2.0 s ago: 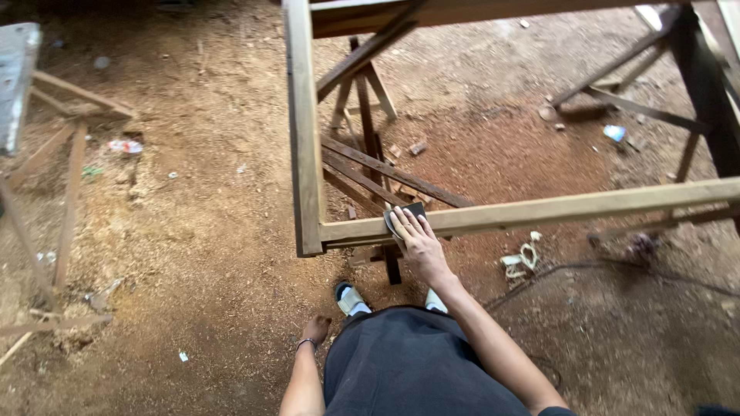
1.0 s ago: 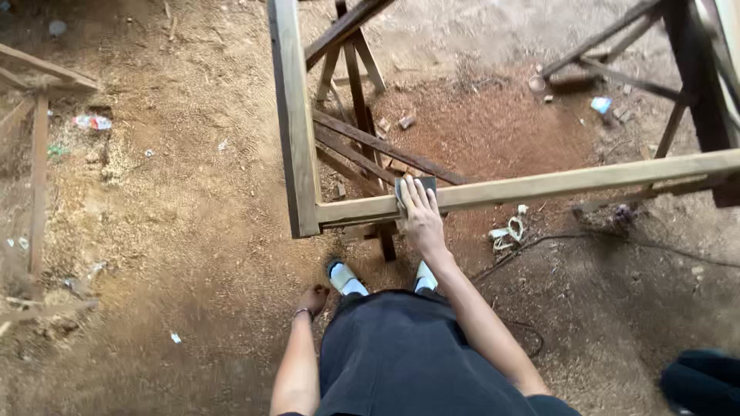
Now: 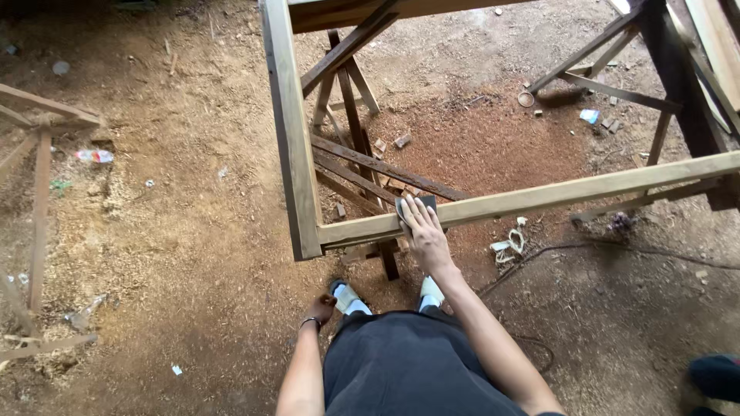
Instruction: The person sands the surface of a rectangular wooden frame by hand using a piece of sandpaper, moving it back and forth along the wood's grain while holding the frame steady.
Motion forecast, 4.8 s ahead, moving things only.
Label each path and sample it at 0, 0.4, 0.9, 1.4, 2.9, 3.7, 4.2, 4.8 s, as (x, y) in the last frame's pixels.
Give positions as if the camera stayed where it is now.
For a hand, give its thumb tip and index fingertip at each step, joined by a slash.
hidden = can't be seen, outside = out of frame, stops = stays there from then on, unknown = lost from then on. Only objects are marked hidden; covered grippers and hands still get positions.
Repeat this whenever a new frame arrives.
dark folded sandpaper: (416, 210) (426, 202) (428, 211) (440, 207) (383, 185) (371, 224) (373, 231) (416, 203)
left hand: (339, 294)/(335, 295) (337, 301)/(332, 299) (339, 296)/(333, 295) (337, 298)/(333, 298) (329, 310)/(327, 313) (314, 285)/(316, 284) (310, 220)/(305, 208) (352, 226)/(321, 199)
right hand: (403, 224)/(404, 200) (412, 213)/(416, 190) (413, 225)/(417, 201) (424, 220)/(426, 198) (370, 201)/(369, 177) (356, 238)/(358, 213) (362, 251)/(359, 224) (399, 209)/(405, 191)

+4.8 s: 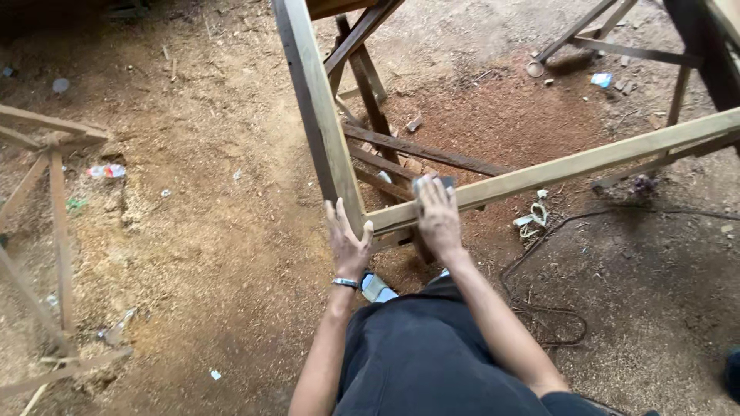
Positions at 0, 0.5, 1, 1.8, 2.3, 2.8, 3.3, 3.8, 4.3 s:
dark folded sandpaper: (434, 190) (450, 189) (467, 187) (484, 172) (484, 170) (486, 172) (486, 182) (477, 188) (470, 190)
left hand: (371, 221)/(336, 197) (409, 233)/(402, 202) (421, 226)/(400, 197) (438, 218)/(426, 181) (432, 226)/(417, 182) (437, 226)/(422, 189) (435, 231)/(416, 189) (437, 232)/(420, 189) (431, 231)/(422, 192)
right hand: (417, 198)/(420, 178) (436, 205)/(438, 182) (460, 207)/(455, 185) (476, 189)/(469, 168) (476, 185)/(471, 166) (479, 186)/(471, 166) (474, 198)/(471, 176) (461, 199)/(459, 179) (447, 197)/(450, 176)

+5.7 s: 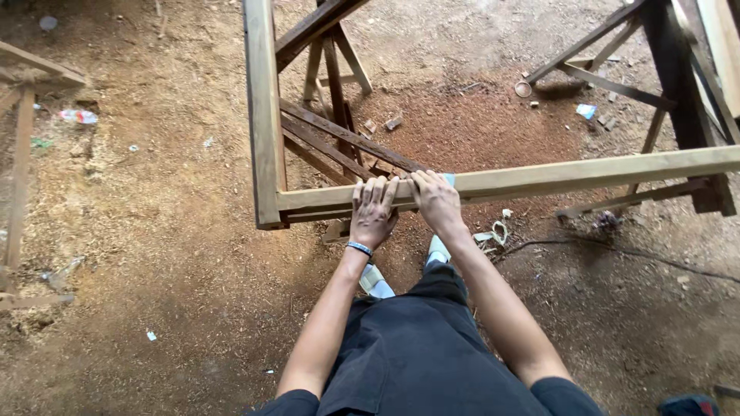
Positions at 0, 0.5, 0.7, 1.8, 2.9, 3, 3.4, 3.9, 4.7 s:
dark folded sandpaper: (435, 185) (440, 175) (448, 172) (437, 164) (404, 168) (402, 170) (396, 166) (398, 165) (409, 171)
left hand: (395, 212)/(394, 178) (396, 211)/(396, 174) (399, 207)/(402, 170) (395, 196)/(393, 159) (363, 200)/(340, 165) (364, 200)/(339, 165) (362, 203)/(339, 166) (363, 206)/(341, 169) (357, 207)/(339, 171)
right hand: (409, 184)/(413, 177) (419, 176)/(423, 174) (427, 166)/(431, 170) (414, 162)/(419, 162) (378, 175)/(382, 161) (377, 174)/(381, 159) (371, 170)/(373, 158) (373, 168)/(379, 169) (391, 178)/(390, 163)

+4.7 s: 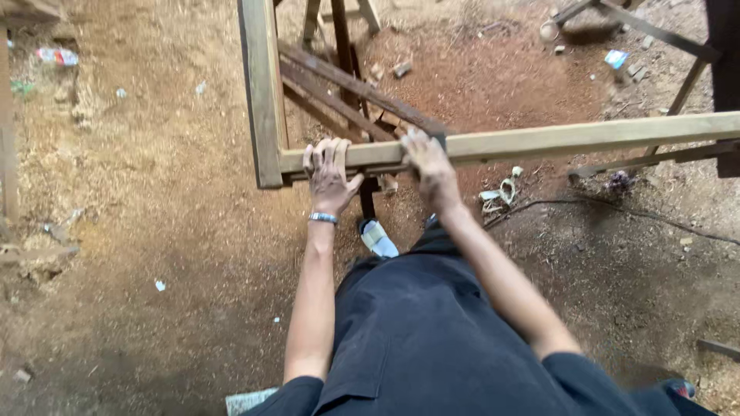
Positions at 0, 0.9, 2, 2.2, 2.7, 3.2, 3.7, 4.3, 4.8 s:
dark folded sandpaper: (425, 146) (413, 159) (409, 167) (399, 161) (391, 167) (419, 164) (451, 158) (455, 150) (482, 144)
left hand: (364, 182)/(345, 142) (365, 183)/(338, 145) (404, 186)/(389, 156) (418, 188)/(400, 153) (402, 192)/(389, 163) (436, 178)/(431, 156) (467, 167)/(458, 142) (482, 132)/(467, 123) (502, 151)/(493, 128)
right hand: (406, 154)/(405, 136) (391, 177)/(390, 151) (396, 193)/(390, 157) (426, 200)/(408, 174) (560, 143)/(558, 128) (564, 123)/(556, 136) (555, 123)/(547, 139) (555, 123)/(551, 135) (559, 120)/(554, 134)

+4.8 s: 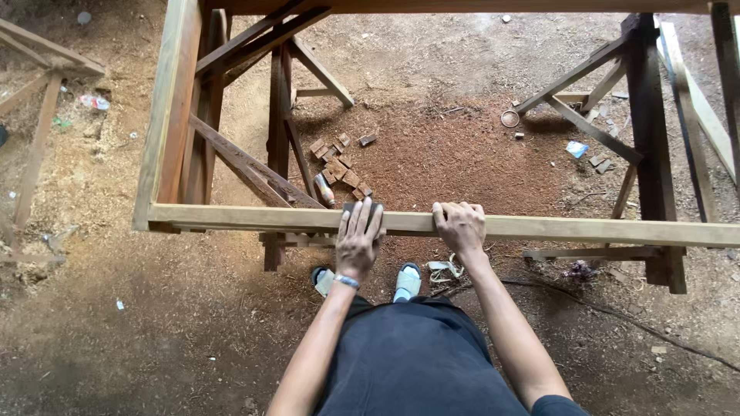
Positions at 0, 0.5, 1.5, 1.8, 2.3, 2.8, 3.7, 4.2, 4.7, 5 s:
dark folded sandpaper: (362, 217) (360, 213) (307, 212) (308, 208) (320, 216) (354, 215) (375, 197) (407, 195) (359, 210) (391, 240)
left hand: (380, 225)/(374, 204) (382, 224)/(379, 202) (325, 217)/(309, 197) (329, 213)/(322, 190) (344, 218)/(330, 197) (348, 243)/(340, 212) outside outside outside outside
right hand: (439, 204)/(443, 214) (437, 205)/(439, 210) (437, 202)/(443, 211) (438, 200)/(443, 209) (445, 201)/(447, 210) (332, 221)/(339, 199) (368, 210)/(362, 178) (401, 205)/(398, 174) (355, 219)/(352, 191) (388, 243)/(381, 221)

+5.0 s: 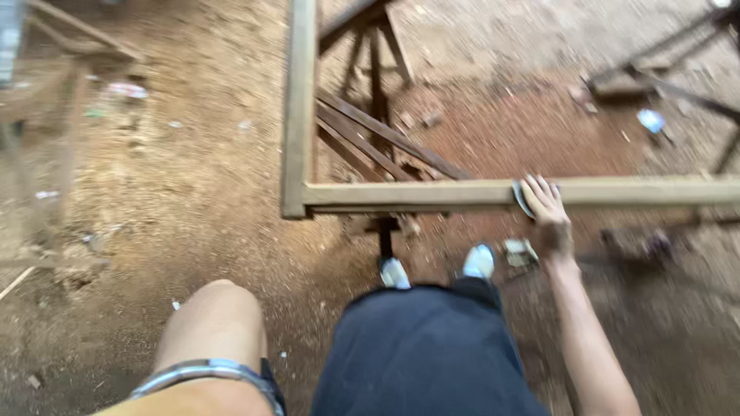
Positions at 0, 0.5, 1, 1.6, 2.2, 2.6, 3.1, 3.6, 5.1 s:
dark folded sandpaper: (534, 196) (513, 166) (510, 180) (481, 179) (478, 177) (485, 178) (508, 181) (505, 178) (509, 175)
left hand: (157, 359)/(50, 331) (272, 335)/(206, 314) (360, 260)/(327, 225) (418, 205)/(419, 169) (415, 209)/(417, 173) (414, 212)/(417, 175) stops
right hand: (526, 200)/(522, 178) (499, 176)/(504, 150) (500, 196)/(504, 165) (484, 191)/(474, 161) (476, 183)/(464, 161) (482, 185)/(469, 167) (502, 187)/(488, 172) (497, 179)/(484, 166) (501, 180)/(489, 162)

